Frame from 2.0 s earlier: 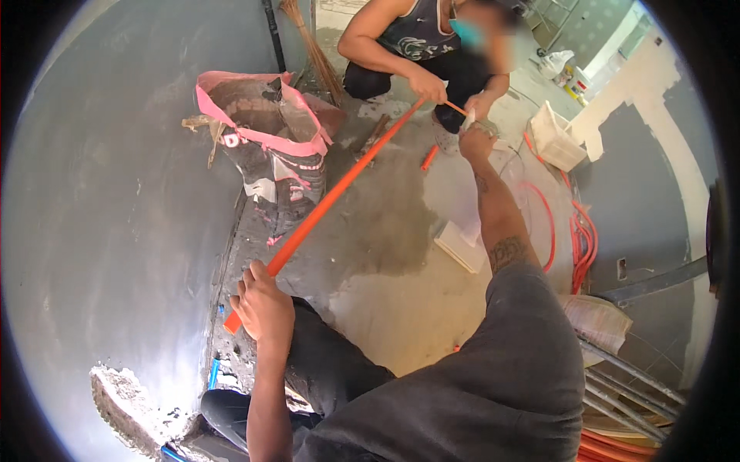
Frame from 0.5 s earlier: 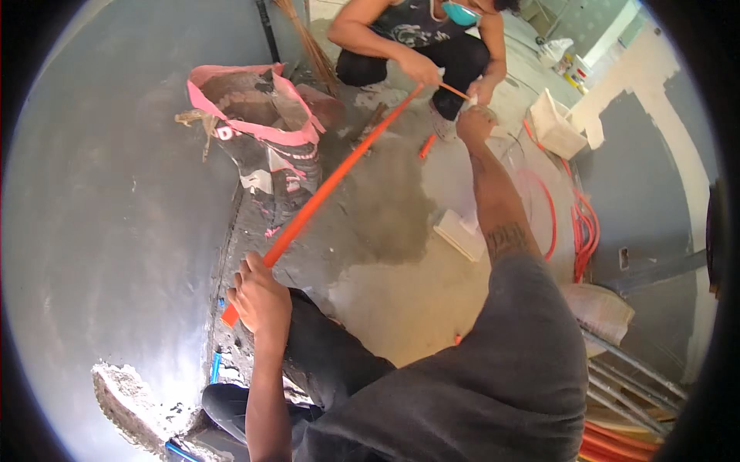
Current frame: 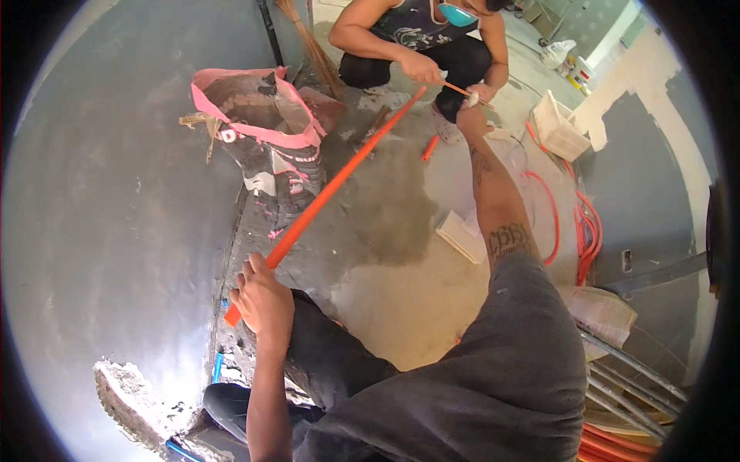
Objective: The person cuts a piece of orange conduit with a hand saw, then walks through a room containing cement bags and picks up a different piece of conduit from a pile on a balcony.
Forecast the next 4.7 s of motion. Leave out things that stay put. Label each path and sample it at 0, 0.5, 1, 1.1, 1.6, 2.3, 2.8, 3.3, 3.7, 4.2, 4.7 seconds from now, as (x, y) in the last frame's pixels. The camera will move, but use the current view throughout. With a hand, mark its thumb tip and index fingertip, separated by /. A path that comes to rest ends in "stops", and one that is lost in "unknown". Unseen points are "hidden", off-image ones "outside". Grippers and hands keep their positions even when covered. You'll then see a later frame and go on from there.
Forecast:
long orange conduit: (328, 191) (336, 188) (332, 191) (321, 194) (324, 192) (326, 193) (325, 196) (321, 195) (320, 195) (319, 198) (316, 200)
longer white tube piece: (471, 100) (483, 98) (490, 104) (470, 102) (464, 95) (466, 98) (466, 89) (457, 87) (459, 80) (471, 84) (467, 86)
right hand: (464, 101)/(477, 107) (480, 97)/(487, 99) (489, 104)/(488, 114) (467, 106)/(466, 111) (463, 99)/(459, 103) (456, 99)/(459, 108) (463, 85)/(451, 93) (449, 87)/(447, 96) (451, 79)/(452, 90) (468, 89)/(468, 99) (455, 94)/(459, 98)

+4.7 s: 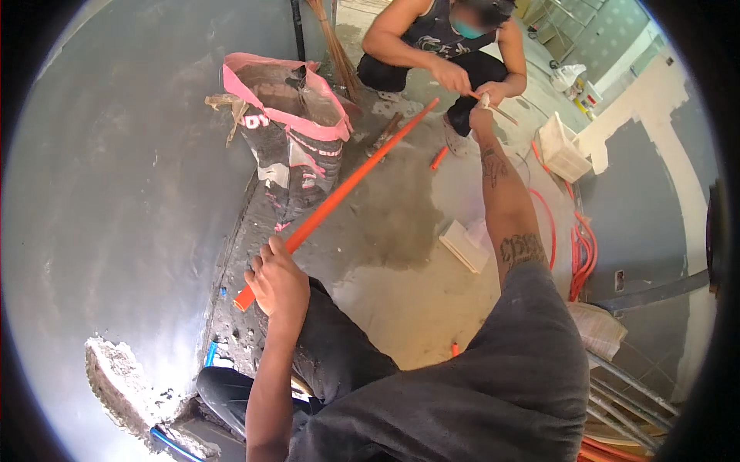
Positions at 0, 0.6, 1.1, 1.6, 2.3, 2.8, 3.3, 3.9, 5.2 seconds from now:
long orange conduit: (339, 194) (345, 193) (356, 188) (352, 191) (340, 194) (325, 201) (342, 197) (343, 194) (330, 205)
longer white tube piece: (484, 102) (495, 107) (508, 102) (508, 108) (495, 103) (454, 119) (436, 149) (419, 207) (439, 96)
right hand: (472, 108)/(476, 112) (486, 107)/(486, 118) (497, 97)/(495, 108) (499, 108)/(494, 114) (486, 106)/(480, 111) (465, 118)/(463, 122) (427, 159)/(431, 148) (415, 203)/(405, 202) (421, 161)/(416, 162)

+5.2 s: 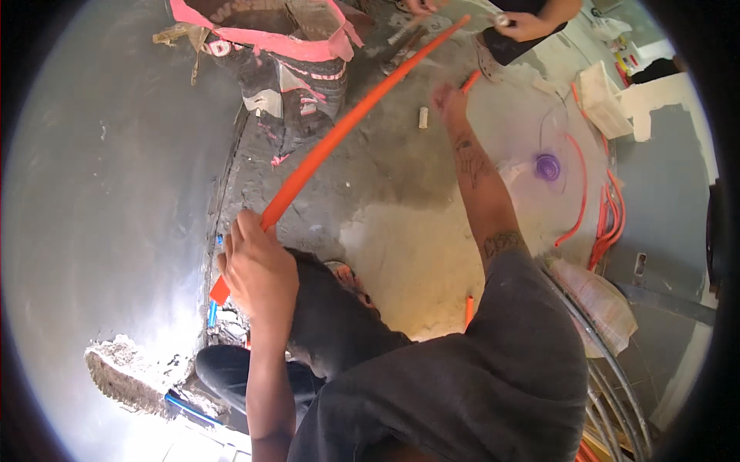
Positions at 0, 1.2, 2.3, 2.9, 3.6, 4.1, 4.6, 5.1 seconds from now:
long orange conduit: (324, 147) (356, 152) (371, 131) stops
orange hacksaw blade: hidden (434, 84) (284, 401) outside outside (153, 385) (157, 380) (158, 378)
short white tube piece: (423, 117) (442, 72) outside (264, 443) (235, 381) (171, 302) stops
left hand: (265, 232)/(256, 229) (278, 279)/(270, 275) (237, 388)/(235, 378) (225, 449)/(221, 437) (206, 397)/(193, 391) (187, 368)/(185, 359) stops
right hand: (444, 83)/(438, 84) (445, 83)/(446, 88) (307, 255)/(301, 252) (273, 428)/(276, 424) (241, 406)/(253, 397) (158, 322)/(172, 318) (159, 318)/(172, 316) (159, 316)/(172, 315)

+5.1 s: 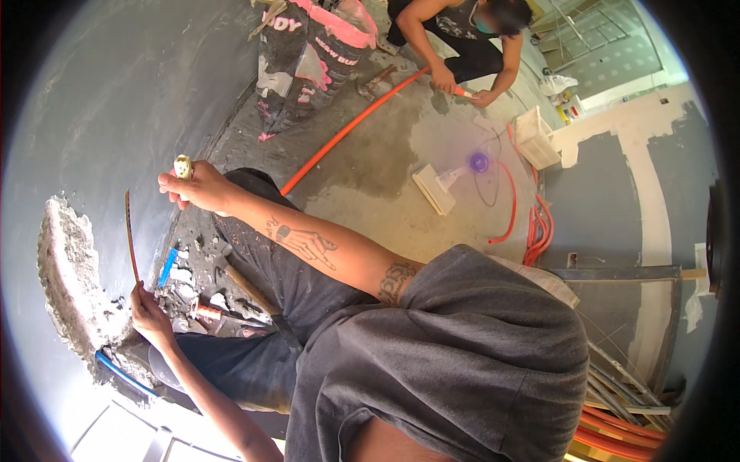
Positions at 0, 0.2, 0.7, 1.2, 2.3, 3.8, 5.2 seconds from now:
orange hacksaw blade: (129, 239) (129, 239) (130, 239) (130, 239) (132, 240) (140, 242) (186, 130)
short white tube piece: (183, 167) (182, 167) (183, 165) (184, 167) (186, 166) (188, 167) (228, 132)
left hand: (141, 290)/(141, 283) (140, 290)/(139, 281) (140, 289)/(140, 281) (141, 290)/(140, 282) (141, 291)/(140, 283) (146, 299)/(142, 288) (231, 162)/(222, 171)
right hand: (162, 179)/(167, 192) (162, 179)/(167, 192) (162, 179)/(168, 192) (163, 178)/(168, 192) (164, 176)/(170, 191) (164, 189)/(167, 185) (244, 117)/(223, 131)

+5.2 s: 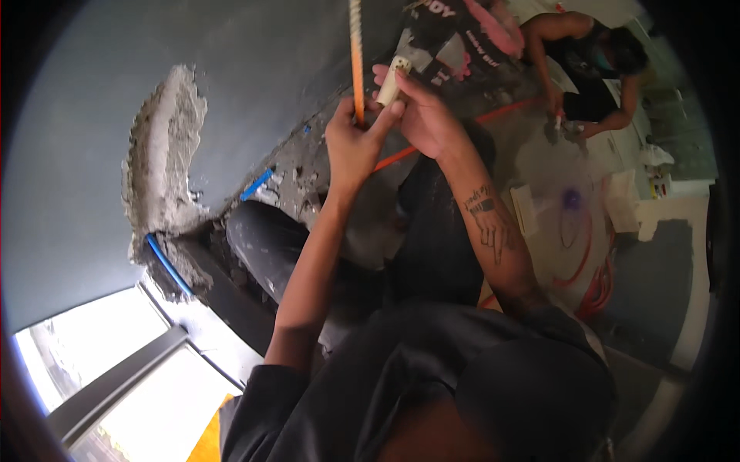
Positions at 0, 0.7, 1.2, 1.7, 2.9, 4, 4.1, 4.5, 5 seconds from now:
orange hacksaw blade: (357, 64) (202, 361) (250, 247) (389, 52) hidden hidden hidden (552, 219) (596, 222)
short white tube piece: (393, 82) (222, 363) hidden hidden hidden hidden hidden hidden hidden
left hand: (390, 107)/(376, 112) (229, 366)/(227, 376) (280, 179)/(294, 160) (382, 195)/(377, 192) unknown
right hand: (412, 76)/(385, 80) (354, 134)/(333, 129) (341, 175)/(331, 159) (405, 88)/(410, 85) (598, 246)/(586, 243) (512, 269)/(508, 276) (520, 256)/(514, 263) (550, 208)/(539, 207) (590, 196)/(587, 190)

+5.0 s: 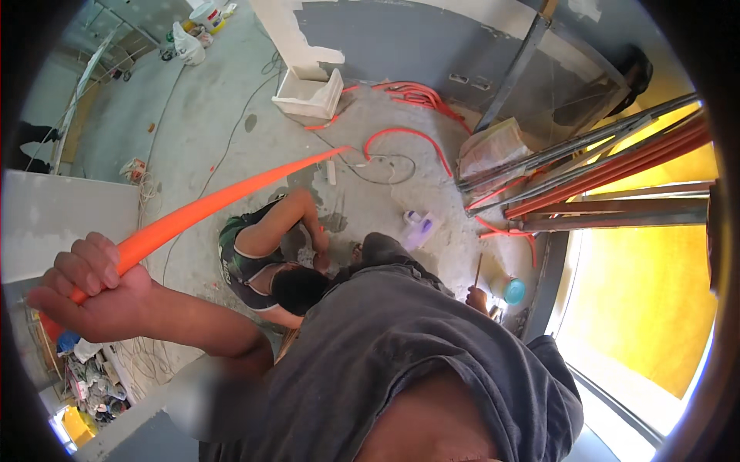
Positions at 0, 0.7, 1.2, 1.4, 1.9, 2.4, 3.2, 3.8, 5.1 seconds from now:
long orange conduit: (220, 200) (197, 129) (170, 122) (109, 156) (54, 260) (59, 308) (113, 369) (113, 356) (57, 332)
orange hacksaw blade: (478, 273) (466, 198) (361, 130) (320, 108) (241, 75) (161, 156) (106, 255) (101, 278) (55, 250)
left hand: (35, 295)/(79, 299) (98, 87)/(114, 103) (112, 102)/(124, 107) (61, 161)/(75, 164) (57, 305)/(66, 293) (76, 340)/(81, 335) (127, 371)/(131, 366) (124, 353)/(127, 354) (60, 340)/(62, 341)
right hand: (470, 286)/(468, 289) (461, 201)/(459, 206) (447, 161)/(446, 166) (395, 119)/(396, 123) (244, 88)/(248, 89) (170, 154)/(172, 153) (108, 251)/(110, 250) (103, 280)/(108, 278) (59, 257)/(61, 255)

